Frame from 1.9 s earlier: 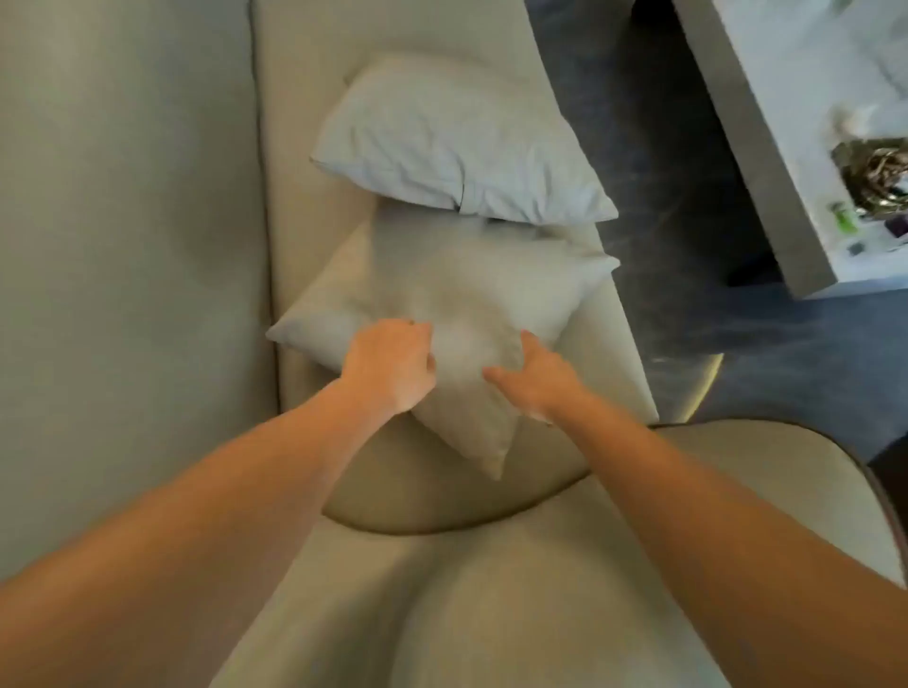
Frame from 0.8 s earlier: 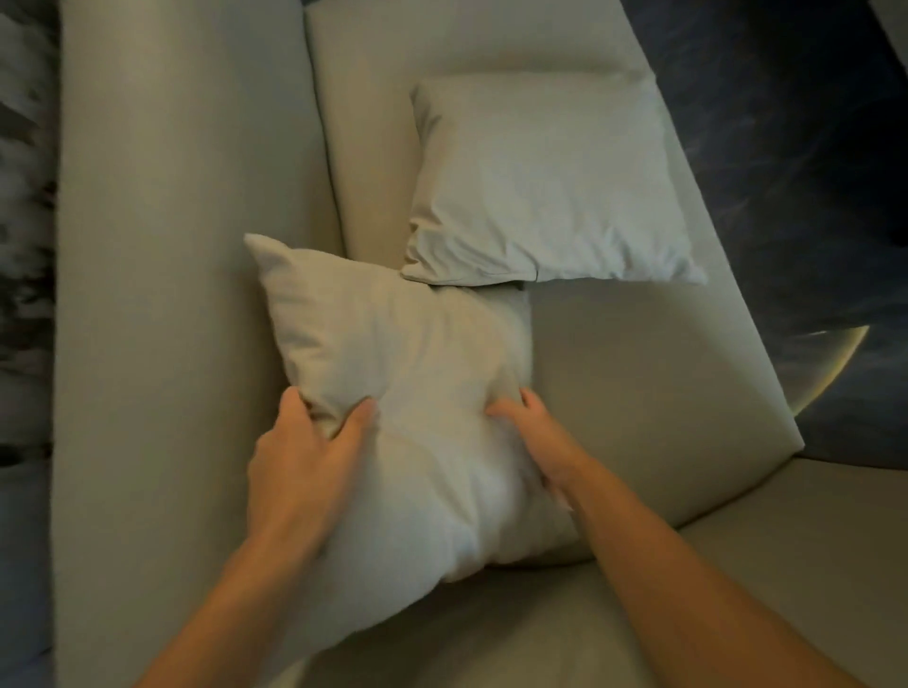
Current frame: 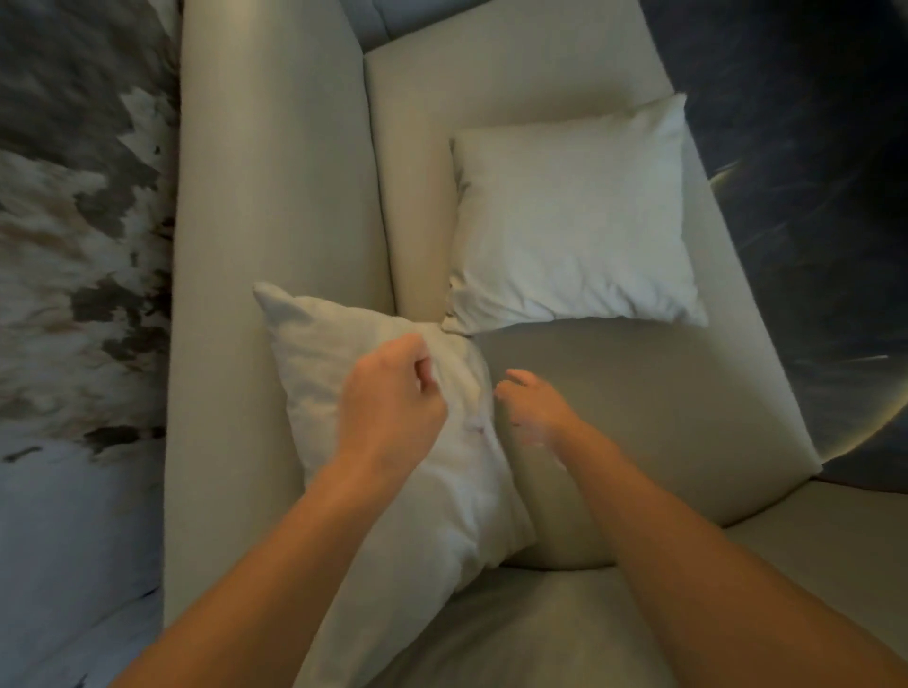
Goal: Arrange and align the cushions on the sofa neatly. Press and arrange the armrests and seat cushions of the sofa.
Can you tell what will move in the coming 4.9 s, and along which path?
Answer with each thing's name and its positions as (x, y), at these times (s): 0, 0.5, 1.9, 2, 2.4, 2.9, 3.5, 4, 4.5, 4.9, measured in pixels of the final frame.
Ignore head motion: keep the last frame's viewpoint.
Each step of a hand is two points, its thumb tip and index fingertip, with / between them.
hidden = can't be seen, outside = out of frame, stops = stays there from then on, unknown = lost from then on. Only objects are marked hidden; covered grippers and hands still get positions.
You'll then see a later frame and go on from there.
light grey square cushion: (575, 220) (549, 231) (327, 118) (338, 118) stops
cream and tan curved sofa: (624, 390) (624, 390) (624, 390) (624, 390) (624, 390) (624, 390) (533, 502) (520, 493) (473, 415) (465, 424)
left hand: (416, 379)/(420, 381) (500, 232)/(460, 225) (297, 207)/(281, 145) (276, 259)/(275, 216) (275, 543)/(251, 496) outside outside outside/(291, 669) (269, 593)/(252, 535) (265, 580)/(249, 526)
right hand: (498, 391)/(501, 379) (584, 237)/(640, 215) (395, 225)/(403, 206) (429, 268)/(435, 251) (544, 561)/(548, 516) outside outside outside outside/(419, 605) outside/(405, 599)

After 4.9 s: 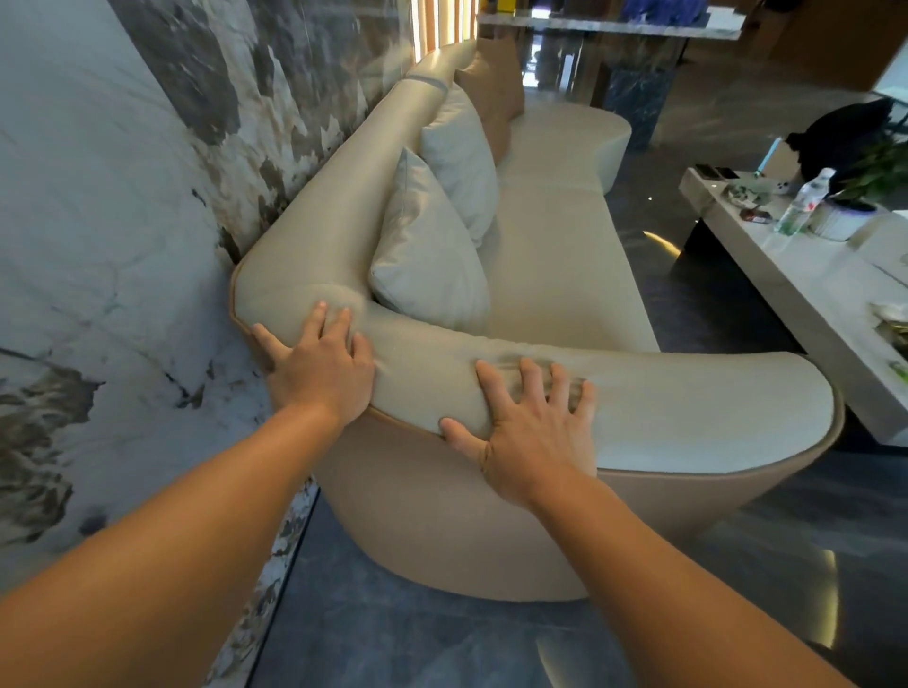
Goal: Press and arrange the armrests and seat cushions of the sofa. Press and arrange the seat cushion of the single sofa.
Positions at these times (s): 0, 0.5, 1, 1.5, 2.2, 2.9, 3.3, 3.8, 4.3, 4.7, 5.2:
cream and tan curved sofa: (518, 319) (515, 327) (508, 341) (504, 332) (499, 317) (492, 303) outside stops
left hand: (356, 333)/(344, 311) (604, 377)/(549, 363) (617, 362)/(577, 364) (583, 370)/(551, 374) (378, 336)/(377, 319) (347, 300)/(355, 300) (491, 513)/(467, 530) unknown
right hand: (445, 418)/(479, 362) (627, 368)/(625, 349) (627, 351)/(628, 354) (593, 355)/(604, 365) (587, 384)/(604, 369) (382, 350)/(409, 327) (798, 627)/(779, 628) unknown

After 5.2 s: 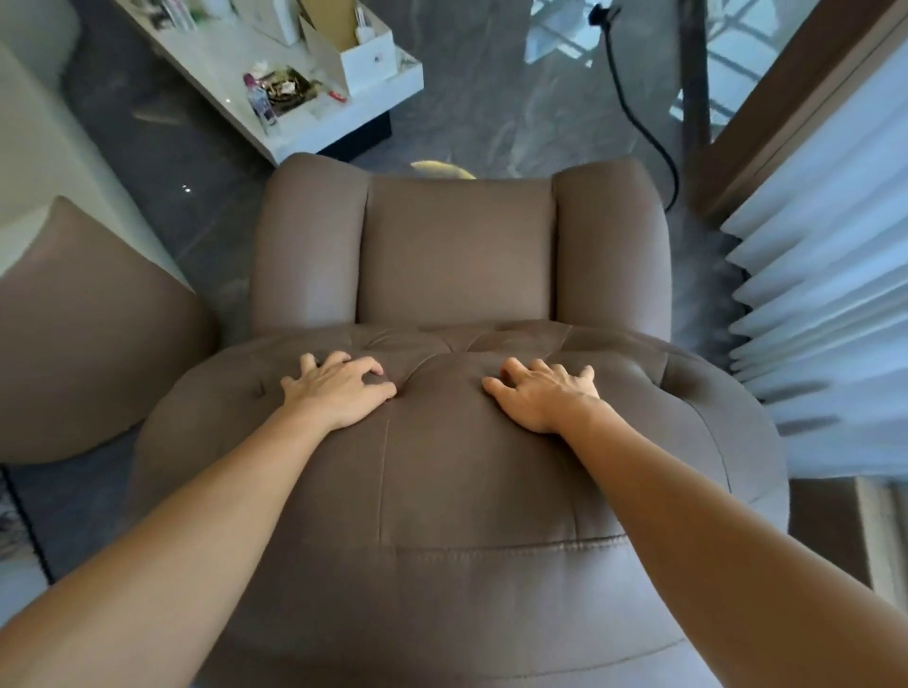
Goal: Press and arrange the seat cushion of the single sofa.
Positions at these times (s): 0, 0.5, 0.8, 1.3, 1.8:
brown leather armchair: (454, 383) (482, 380) (497, 370) (525, 352) (537, 354)
left hand: (393, 388)/(386, 378) (461, 401)/(441, 395) (504, 379)/(491, 381) (599, 360)/(564, 370) (635, 370)/(618, 374)
right hand: (488, 373)/(506, 380) (563, 372)/(560, 370) (606, 337)/(594, 336) (659, 304)/(637, 306) (697, 301)/(668, 302)

